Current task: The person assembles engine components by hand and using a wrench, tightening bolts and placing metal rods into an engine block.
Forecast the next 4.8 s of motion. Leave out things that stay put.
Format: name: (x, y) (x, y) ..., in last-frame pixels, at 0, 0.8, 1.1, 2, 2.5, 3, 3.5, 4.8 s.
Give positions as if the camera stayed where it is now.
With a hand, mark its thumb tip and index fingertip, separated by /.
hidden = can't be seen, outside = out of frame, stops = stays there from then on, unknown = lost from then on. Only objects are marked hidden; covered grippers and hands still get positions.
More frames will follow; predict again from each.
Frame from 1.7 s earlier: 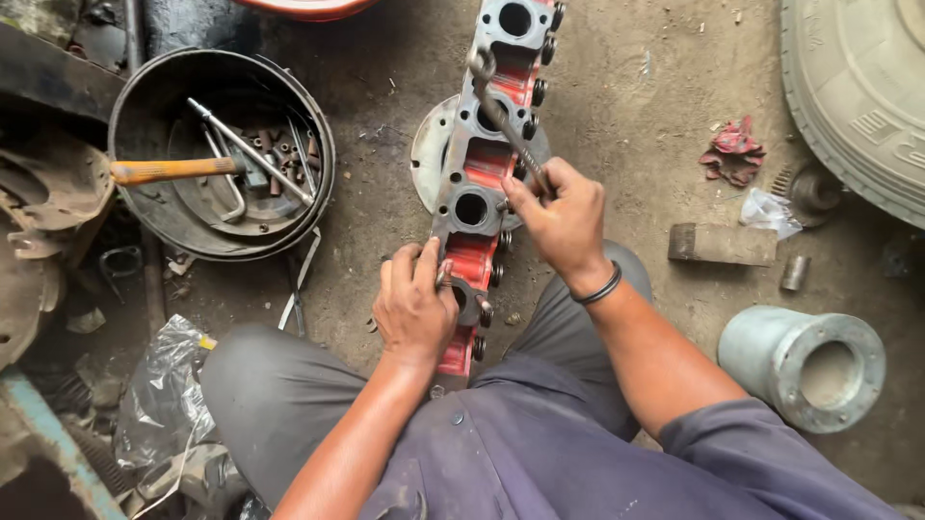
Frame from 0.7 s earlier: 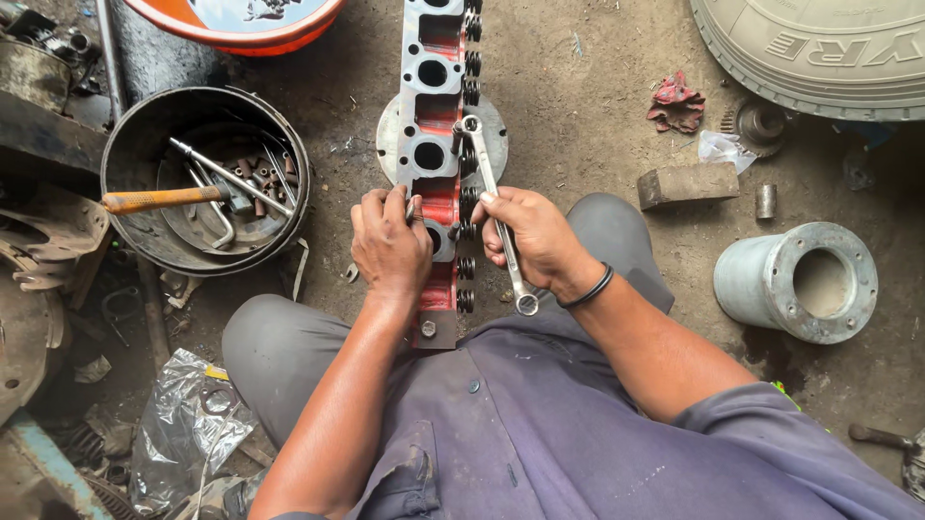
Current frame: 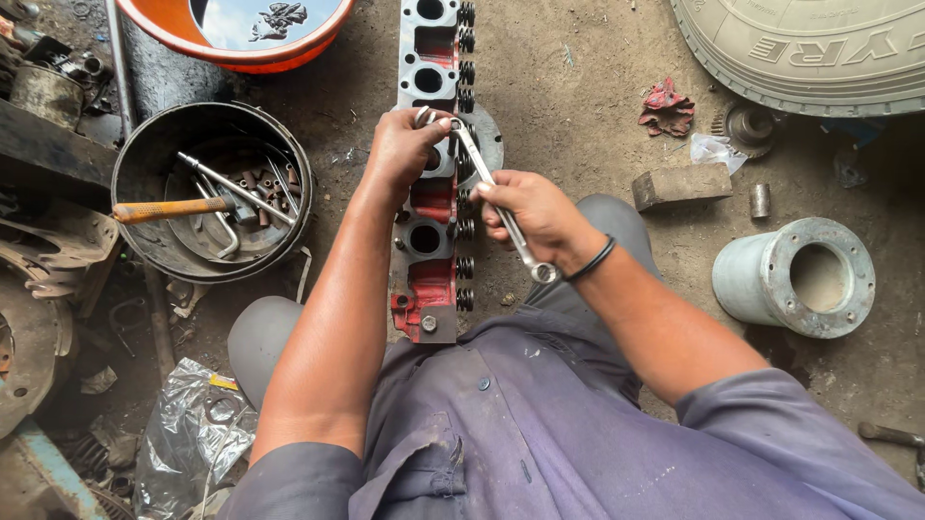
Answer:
long steel ring wrench: (500, 202) (501, 3) (400, 112) (440, 160) stops
steel ring wrench: (416, 133) (411, 154) (419, 151) (433, 180) stops
left hand: (450, 121)/(455, 123) (439, 113)/(441, 100) (407, 78)/(426, 94) (452, 145)/(459, 110) stops
right hand: (482, 188)/(475, 199) (510, 17)/(505, 23) (444, 123)/(457, 117) (458, 111)/(469, 107) (458, 114)/(468, 100) (458, 112)/(478, 108) (464, 109)/(472, 96) (461, 114)/(460, 94)

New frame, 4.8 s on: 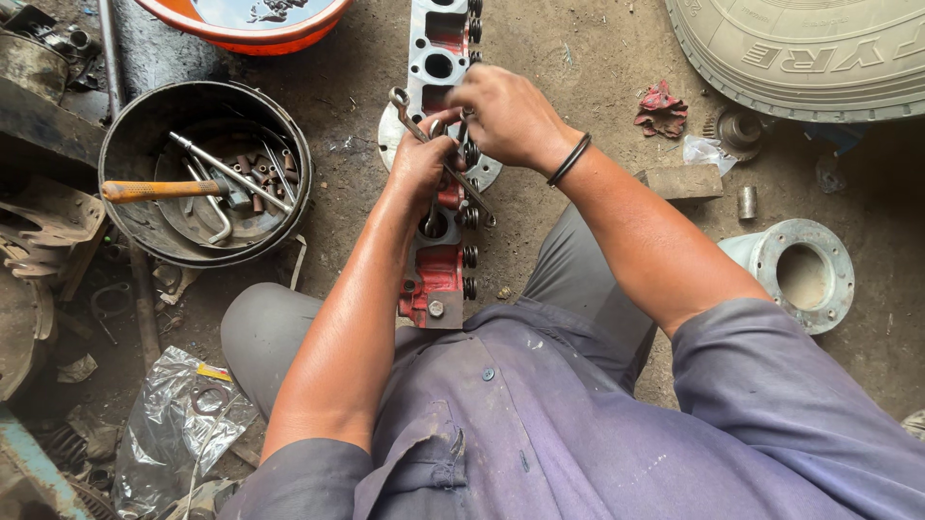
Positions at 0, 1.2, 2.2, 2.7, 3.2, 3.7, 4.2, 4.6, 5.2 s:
long steel ring wrench: (444, 160) (446, 158) (428, 149) (425, 151) (428, 154) stops
left hand: (453, 145)/(459, 114) (455, 143)/(465, 110) (440, 138)/(451, 102) (435, 142)/(438, 97) (439, 146)/(446, 102) (437, 145)/(444, 103) (442, 150)/(450, 102) (442, 156)/(437, 94) (440, 148)/(446, 102)
right hand: (461, 118)/(460, 99) (470, 105)/(473, 94) (456, 126)/(488, 73) (455, 128)/(470, 81) (450, 122)/(474, 71) (446, 129)/(467, 75) (448, 123)/(464, 85) (465, 106)/(491, 63) (446, 130)/(466, 80)

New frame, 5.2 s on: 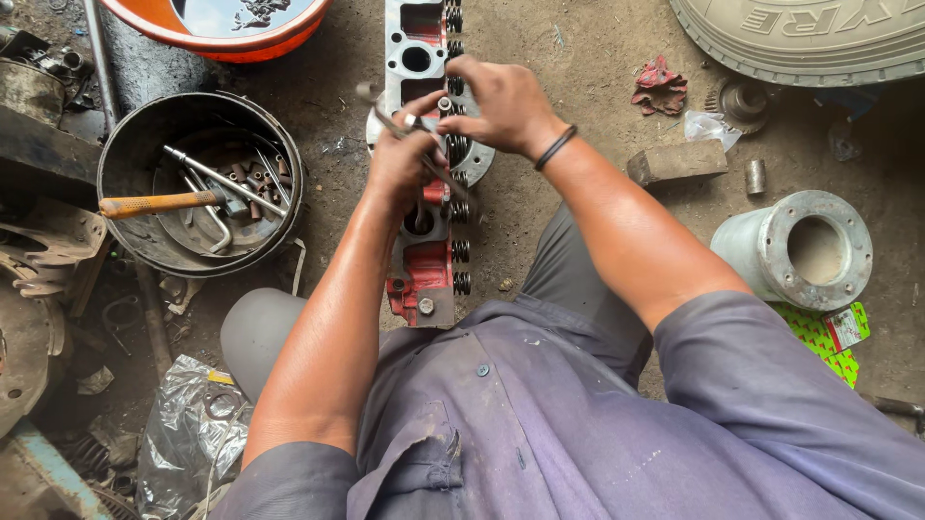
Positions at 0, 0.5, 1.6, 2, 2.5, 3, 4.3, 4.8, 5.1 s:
long steel ring wrench: (422, 155) (416, 149) (416, 151) (424, 153) (424, 153) (423, 153) (400, 138) (362, 97) (409, 154)
steel ring wrench: (416, 175) (414, 175) (415, 179) (418, 176) (417, 176) (416, 176) (406, 170) (367, 74) (416, 139)
small steel hex nut: (445, 104) (446, 104) (443, 104) (444, 103) (445, 100) (446, 98) (456, 77) (460, 80) (457, 115)
left hand: (434, 142)/(438, 94) (424, 138)/(431, 99) (426, 143)/(422, 88) (432, 138)/(437, 103) (430, 135)/(435, 105) (430, 134)/(436, 104) (406, 111)/(416, 93) (400, 68)/(410, 68) (448, 134)/(448, 115)
right hand: (439, 123)/(457, 70) (439, 125)/(456, 72) (427, 115)/(444, 94) (436, 103)/(448, 89) (429, 104)/(454, 88) (434, 106)/(446, 84) (453, 75)/(462, 78) (473, 65)/(456, 98) (463, 94)/(445, 124)

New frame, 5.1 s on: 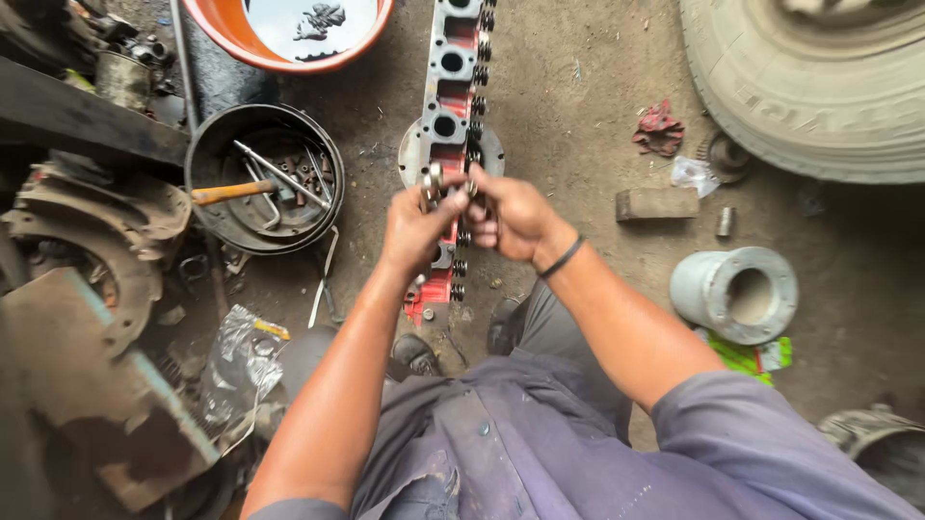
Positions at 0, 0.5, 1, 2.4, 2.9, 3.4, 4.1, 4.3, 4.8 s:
long steel ring wrench: (428, 211) (382, 267) (282, 328) (261, 302) (261, 309) (209, 313) (126, 344) (56, 342) (33, 331)
steel ring wrench: (435, 199) (388, 245) hidden hidden hidden hidden hidden hidden hidden
small steel hex nut: (471, 188) (420, 219) hidden hidden hidden hidden (170, 254) (141, 252) (111, 244)
left hand: (462, 200)/(464, 180) (421, 243)/(419, 236) (288, 273)/(292, 273) (274, 281)/(278, 282) (275, 290)/(279, 289) (225, 279)/(232, 280) (134, 307)/(141, 306) (68, 310)/(81, 308) (58, 311)/(49, 300)
right hand: (479, 168)/(460, 191) (426, 214)/(416, 242) (392, 259)/(386, 256) (300, 208)/(306, 209) unknown

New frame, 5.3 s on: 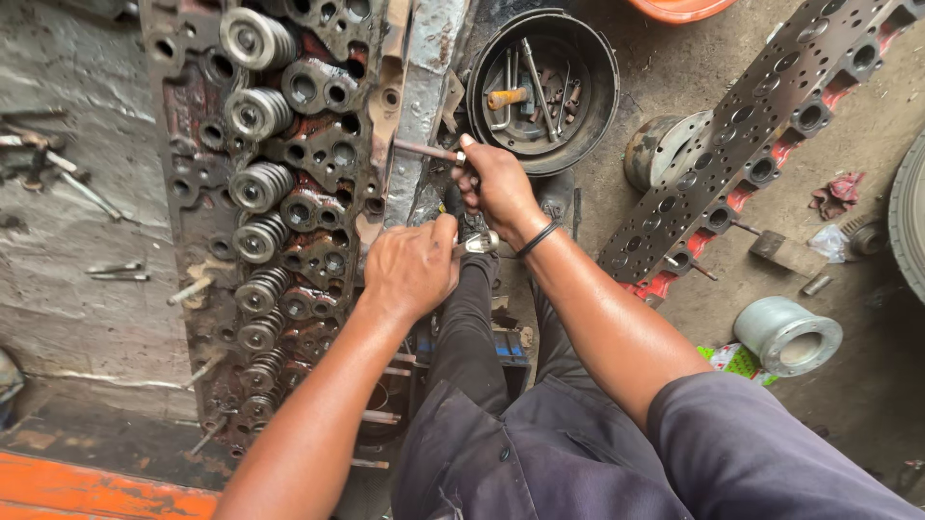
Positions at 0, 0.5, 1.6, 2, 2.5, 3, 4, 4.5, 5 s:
small steel hex nut: (461, 157) (459, 157) (451, 157) (446, 152) (442, 158) (440, 157) stops
right hand: (466, 138)/(459, 167) (475, 134)/(457, 176) (492, 124)/(448, 177) (479, 126)/(443, 178) (470, 125)/(445, 168) (468, 119)/(439, 168) (459, 134)/(437, 165) (472, 166)/(460, 157) (448, 168)/(453, 152)

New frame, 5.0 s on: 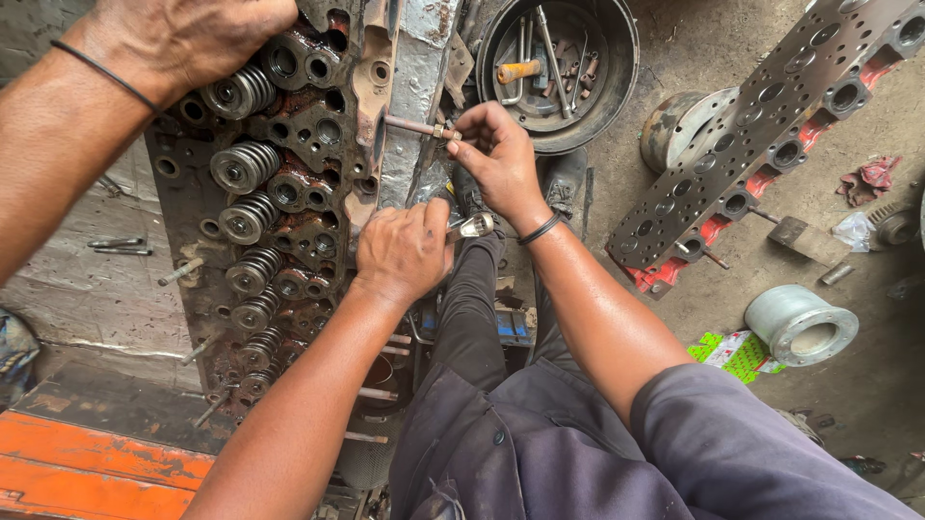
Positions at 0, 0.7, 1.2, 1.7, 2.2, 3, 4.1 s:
right hand: (452, 145)/(457, 127) (452, 143)/(455, 127) (453, 130)/(447, 141) (451, 128)/(450, 144) (446, 134)/(451, 139) (450, 144)/(451, 131) (457, 124)/(446, 131)

